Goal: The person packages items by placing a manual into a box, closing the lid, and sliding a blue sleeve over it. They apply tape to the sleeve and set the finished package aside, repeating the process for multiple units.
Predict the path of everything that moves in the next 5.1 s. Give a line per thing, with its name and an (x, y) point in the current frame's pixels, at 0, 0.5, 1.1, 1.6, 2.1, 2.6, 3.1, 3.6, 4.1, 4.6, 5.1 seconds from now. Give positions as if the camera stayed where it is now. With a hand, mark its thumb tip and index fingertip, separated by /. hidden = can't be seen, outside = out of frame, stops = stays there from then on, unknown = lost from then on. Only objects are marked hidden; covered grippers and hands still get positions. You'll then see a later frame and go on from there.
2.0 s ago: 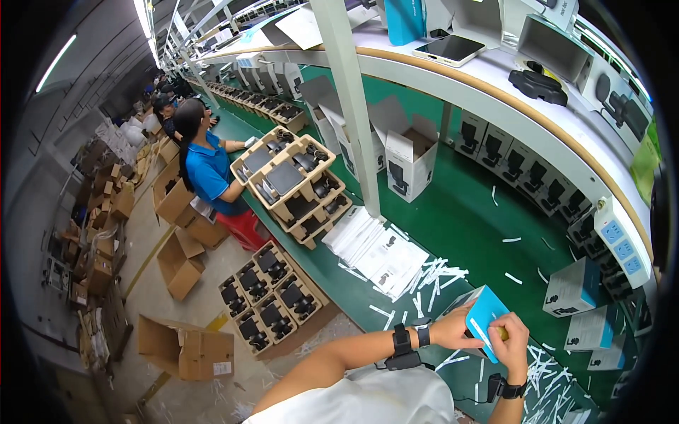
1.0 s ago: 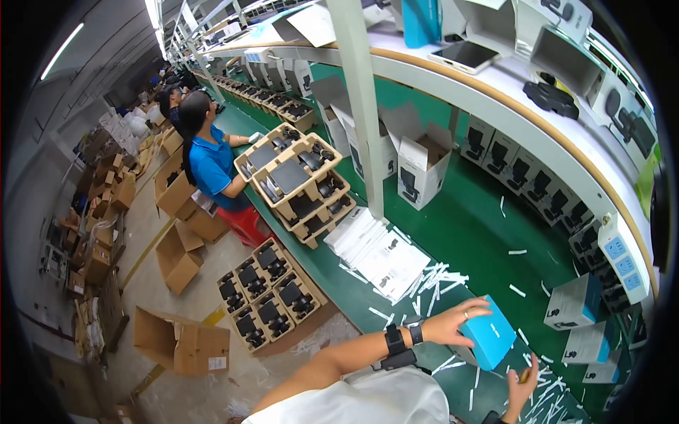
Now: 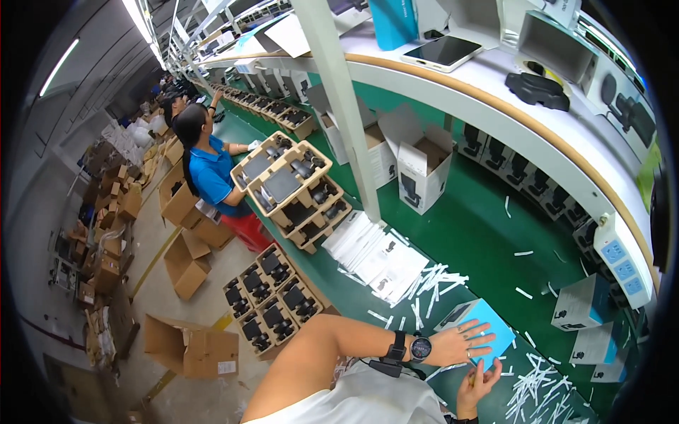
white product box with blue lid: (477, 333) (499, 333) (497, 330) (569, 298) (575, 296) stops
white product box with blue lid: (423, 172) (423, 172) (423, 172) (445, 183) (496, 236) (489, 321) stops
left hand: (467, 360)/(488, 346) (453, 350)/(488, 315) (445, 343)/(484, 317) (468, 188)/(462, 186) (477, 267)/(490, 256) (474, 343)/(484, 339) (398, 275)/(389, 254) (394, 254)/(389, 254) (471, 321)/(480, 309) (463, 311)/(477, 299) (466, 330)/(485, 306)
right hand: (476, 371)/(483, 360) (460, 360)/(483, 341) (464, 361)/(487, 334) (564, 309)/(580, 311) (530, 371)/(535, 372) (486, 359)/(504, 345) (490, 340)/(504, 333) (488, 338)/(502, 331) (482, 342)/(492, 336) (481, 342)/(500, 336) (478, 360)/(487, 347)

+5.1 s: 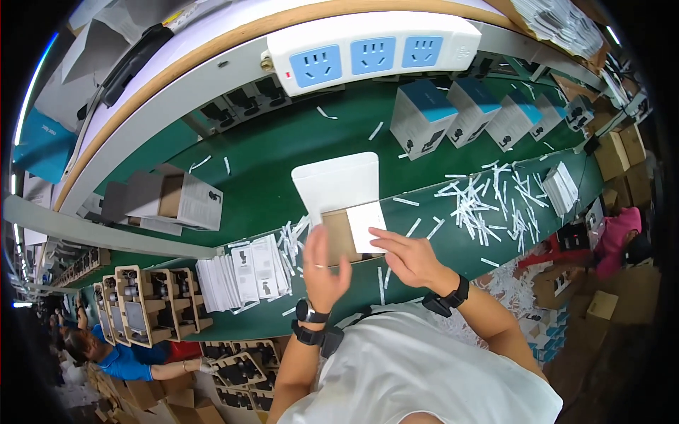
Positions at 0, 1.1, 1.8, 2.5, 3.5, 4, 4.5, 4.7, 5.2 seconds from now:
white product box with blue lid: (348, 231) (332, 234) (316, 266) (323, 254) (339, 237) (352, 230) (358, 226) (354, 216) (419, 106)
white product box with blue lid: (189, 200) (189, 200) (189, 200) (189, 200) (189, 200) (189, 200) (189, 200) (189, 200) (220, 196)
small yellow hand tool: hidden (329, 224) (372, 214) (366, 240) (450, 205) (401, 258) (390, 243) (383, 228) (393, 229)
left hand: (343, 257)/(326, 229) (371, 263)/(372, 249) (374, 256)/(368, 233) (356, 266)/(347, 246) (355, 262)/(313, 228) (349, 270)/(341, 240) (358, 264)/(354, 234) (346, 253)/(325, 205) (213, 197)/(196, 187)
right hand: (385, 262)/(378, 245) (316, 233)/(325, 221) (358, 226)/(354, 218) (356, 257)/(352, 251) (431, 215)/(442, 187) (389, 258)/(383, 241) (373, 257)/(370, 225) (366, 257)/(357, 215) (387, 132)/(410, 111)

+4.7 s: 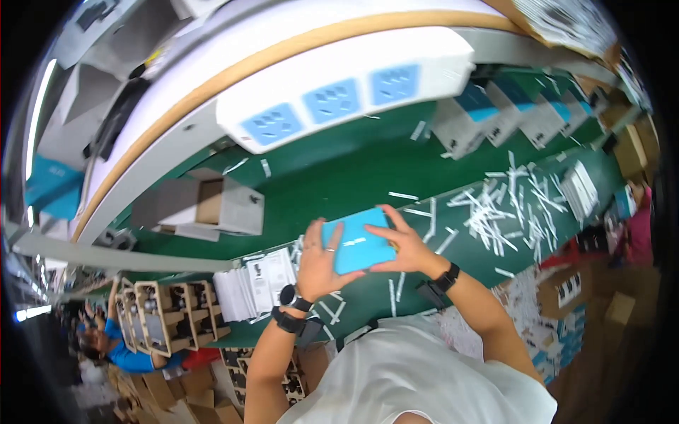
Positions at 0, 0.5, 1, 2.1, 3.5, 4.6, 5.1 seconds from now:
white product box with blue lid: (359, 241) (432, 118) (449, 135) stops
white product box with blue lid: (228, 206) (234, 214) (307, 222) (406, 307) (406, 307) (356, 261) (352, 264)
small yellow hand tool: (394, 245) (404, 246) (414, 247) hidden (447, 262) (416, 245) (349, 254)
left hand: (357, 270)/(336, 224) (231, 212)/(214, 202) (306, 252)/(311, 235) (264, 291)/(259, 289) (329, 284)/(312, 267) (372, 288)/(378, 266) (374, 296)/(378, 276)
right hand: (376, 274)/(368, 233) (399, 145)/(421, 122) (389, 255)/(399, 224) (471, 333)/(460, 326) (422, 272)/(406, 268) (404, 244)/(411, 240) (335, 257)/(345, 252)

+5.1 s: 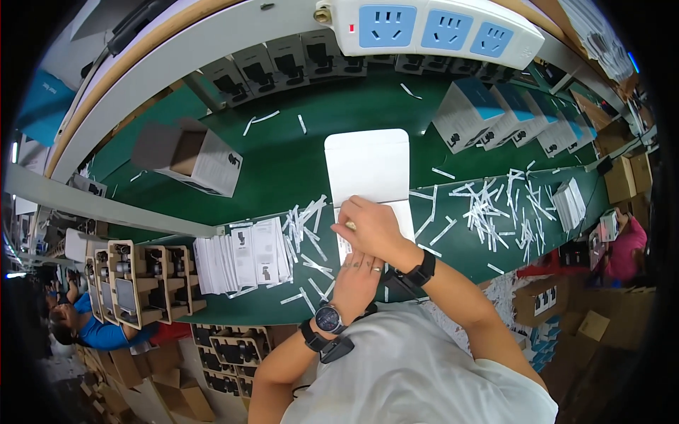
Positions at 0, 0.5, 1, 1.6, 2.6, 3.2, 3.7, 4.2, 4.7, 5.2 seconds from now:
white product box with blue lid: (373, 228) (380, 234) (373, 238) (375, 232) (373, 232) (397, 140) (435, 121) stops
white product box with blue lid: (204, 158) (204, 158) (204, 158) (204, 158) (204, 158) (211, 167) (352, 215) (352, 235) (358, 233) (358, 233)
small yellow hand tool: (351, 226) (368, 238) (387, 252) (432, 267) hidden hidden hidden hidden hidden hidden
bunch of white paper manuals: hidden hidden hidden hidden hidden hidden (205, 267) (205, 267) (214, 256) (215, 256)
left hand: (371, 275)/(376, 254) (383, 274)/(379, 243) (371, 275)/(364, 248) (370, 262)/(361, 234) (375, 264)/(379, 232) (226, 156)/(222, 151) (367, 241)/(370, 224) (222, 260)/(212, 253) (224, 254)/(200, 258) (233, 260)/(199, 256)
right hand: (336, 227)/(348, 223) (389, 219)/(382, 212) (379, 262)/(383, 249) (422, 260)/(411, 245) (391, 264)/(387, 219) (415, 142)/(429, 121) (404, 221)/(408, 199) (399, 233)/(407, 226) (414, 265)/(417, 255) (416, 272)/(418, 264)

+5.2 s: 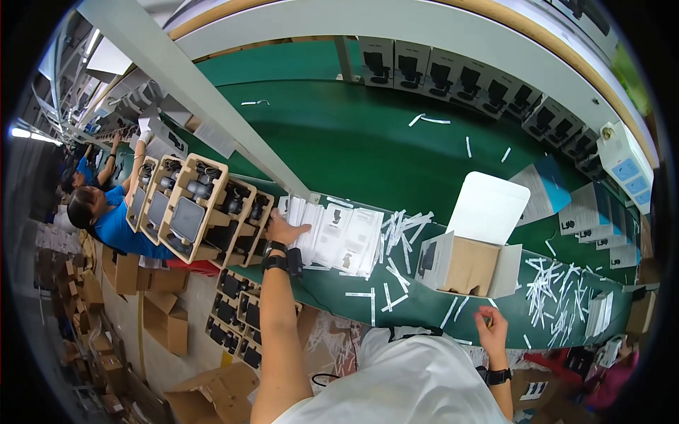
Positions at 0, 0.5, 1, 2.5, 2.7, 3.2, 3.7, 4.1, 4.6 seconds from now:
small yellow hand tool: hidden hidden hidden (505, 274) (501, 274) (493, 278) (484, 282) (476, 286) (522, 260)
bunch of white paper manuals: (294, 217) (298, 218) (358, 233) (349, 238) stops
white tape backing strip: hidden hidden hidden hidden hidden hidden hidden (449, 285) (431, 298)
left hand: (310, 229)/(273, 209) (307, 238)/(280, 210) (359, 239)/(340, 217) (454, 297)/(472, 272) (454, 297)/(472, 271) (450, 299)/(455, 288) (462, 309)/(470, 275) (447, 306)/(454, 283) (452, 304)/(455, 288)
right hand: (478, 316)/(481, 309) (479, 315)/(481, 310) (476, 314)/(477, 309) (500, 267)/(504, 264) (495, 267)/(499, 265) (435, 250)/(446, 244) (495, 242)/(492, 241) (466, 294)/(473, 287) (516, 254)/(511, 250)

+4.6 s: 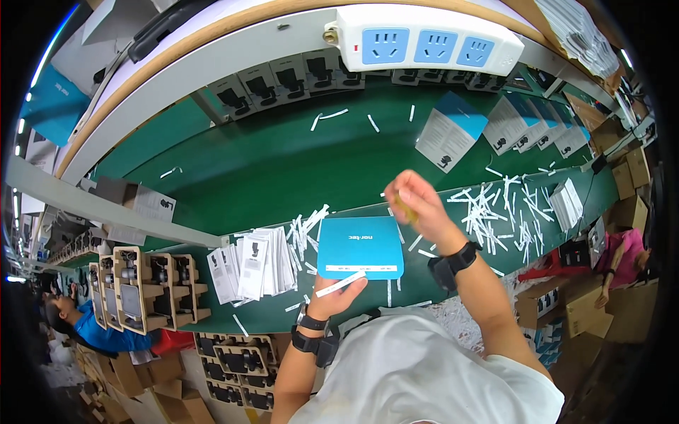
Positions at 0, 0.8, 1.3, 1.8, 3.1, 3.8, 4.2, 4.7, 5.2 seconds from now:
white product box with blue lid: (360, 247) (362, 247) (365, 246) (362, 243) (384, 240) (398, 121) (404, 121) stops
small yellow hand tool: (406, 209) (437, 201) (428, 238) (417, 276) hidden hidden hidden hidden hidden
white tape backing strip: (361, 268) (441, 187) hidden hidden hidden hidden hidden hidden hidden
left hand: (364, 281)/(360, 265) (360, 277)/(356, 259) (351, 278)/(347, 255) (349, 276)/(341, 250) (333, 279)/(338, 222) (364, 142)/(360, 118) (323, 286)/(314, 269) (319, 274)/(302, 265) (346, 277)/(328, 269)
right hand: (394, 206)/(390, 205) (428, 201)/(430, 189) (351, 297)/(336, 294) (401, 280)/(401, 254) (371, 272)/(371, 230) (423, 296)/(419, 294) (434, 344)/(434, 346) (516, 271)/(514, 269) (483, 210)/(478, 195)

